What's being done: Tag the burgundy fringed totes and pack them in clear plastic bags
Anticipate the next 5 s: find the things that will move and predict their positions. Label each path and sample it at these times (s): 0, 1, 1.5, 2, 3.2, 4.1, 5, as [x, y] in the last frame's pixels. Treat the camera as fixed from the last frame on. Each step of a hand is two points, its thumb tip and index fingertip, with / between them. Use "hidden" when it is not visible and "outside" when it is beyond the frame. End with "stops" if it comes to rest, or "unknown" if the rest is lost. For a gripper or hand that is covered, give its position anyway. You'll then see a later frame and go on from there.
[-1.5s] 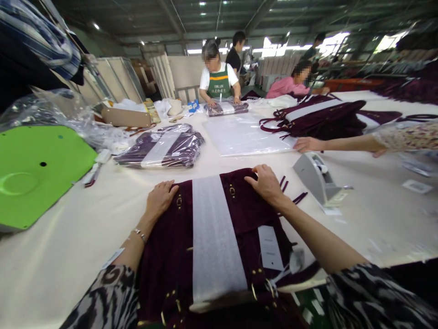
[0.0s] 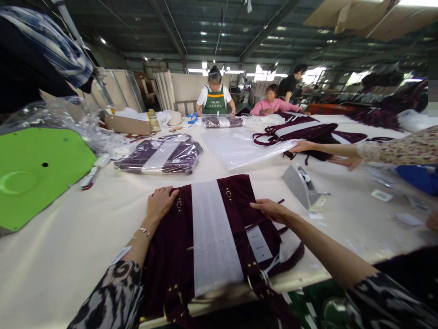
burgundy fringed tote with white band and tag: [214, 236] [216, 231] [216, 228] [212, 216] [211, 211] [215, 214] [211, 212]
left hand: [176, 192]/[173, 187] [156, 198]/[150, 202] [166, 196]/[168, 201] [164, 204]/[166, 209] [157, 218]/[148, 212] [207, 212]/[208, 208] [241, 201]/[242, 189]
right hand: [247, 202]/[250, 206] [240, 189]/[240, 192] [247, 187]/[247, 196] [252, 196]/[253, 200] [254, 206]/[255, 202] [280, 235]/[274, 227] [246, 209]/[252, 206]

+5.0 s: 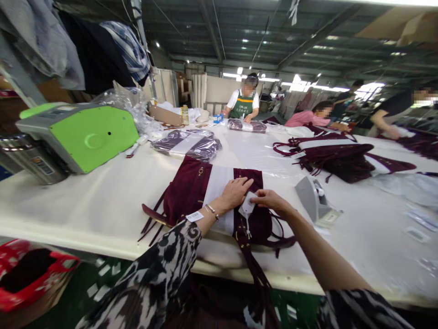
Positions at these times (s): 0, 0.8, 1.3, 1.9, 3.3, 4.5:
burgundy fringed tote with white band and tag: [219, 196] [220, 198] [219, 199] [220, 198] [223, 201] [216, 211]
left hand: [247, 194]/[250, 184] [235, 178]/[236, 183] [237, 173]/[240, 183] [237, 185]/[233, 191] [182, 195]/[182, 200] [191, 169]/[194, 169]
right hand: [250, 200]/[256, 200] [252, 208]/[252, 202] [237, 200]/[234, 200] [230, 200]/[233, 198] unknown

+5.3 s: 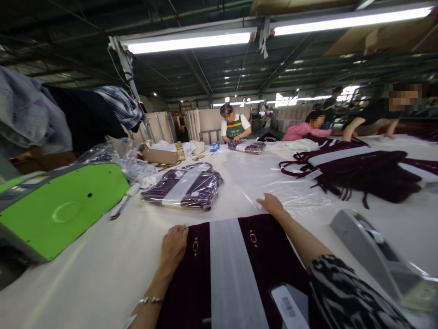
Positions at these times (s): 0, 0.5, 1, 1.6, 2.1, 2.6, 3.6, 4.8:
clear plastic bag: [272, 181] [269, 182] [271, 183] [266, 186] [259, 282] [234, 218] outside outside
left hand: [184, 231]/[186, 228] [188, 223]/[190, 226] [207, 198]/[207, 197] [221, 195]/[225, 200] [206, 246]/[206, 235] [129, 287]/[137, 283] outside outside
right hand: [259, 200]/[263, 198] [264, 204]/[262, 206] [264, 200]/[264, 202] [241, 203]/[238, 200] unknown

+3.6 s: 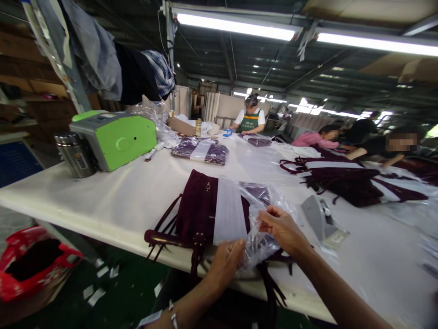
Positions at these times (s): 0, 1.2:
clear plastic bag: [264, 219] [263, 239]
left hand: [242, 239]/[242, 267] [250, 234]/[241, 241]
right hand: [260, 211]/[266, 216] [257, 246]/[256, 234]

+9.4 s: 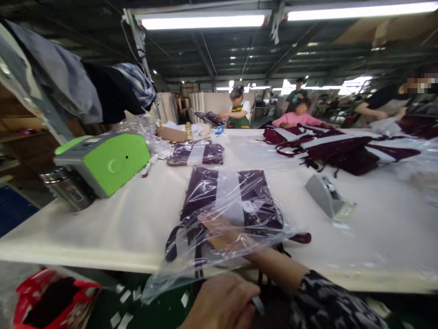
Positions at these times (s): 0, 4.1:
burgundy fringed tote with white band and tag: [229, 201] [220, 203]
clear plastic bag: [222, 219] [205, 217]
left hand: [230, 296]/[237, 290] [167, 277]/[170, 271]
right hand: [209, 235]/[198, 222] [184, 225]/[182, 217]

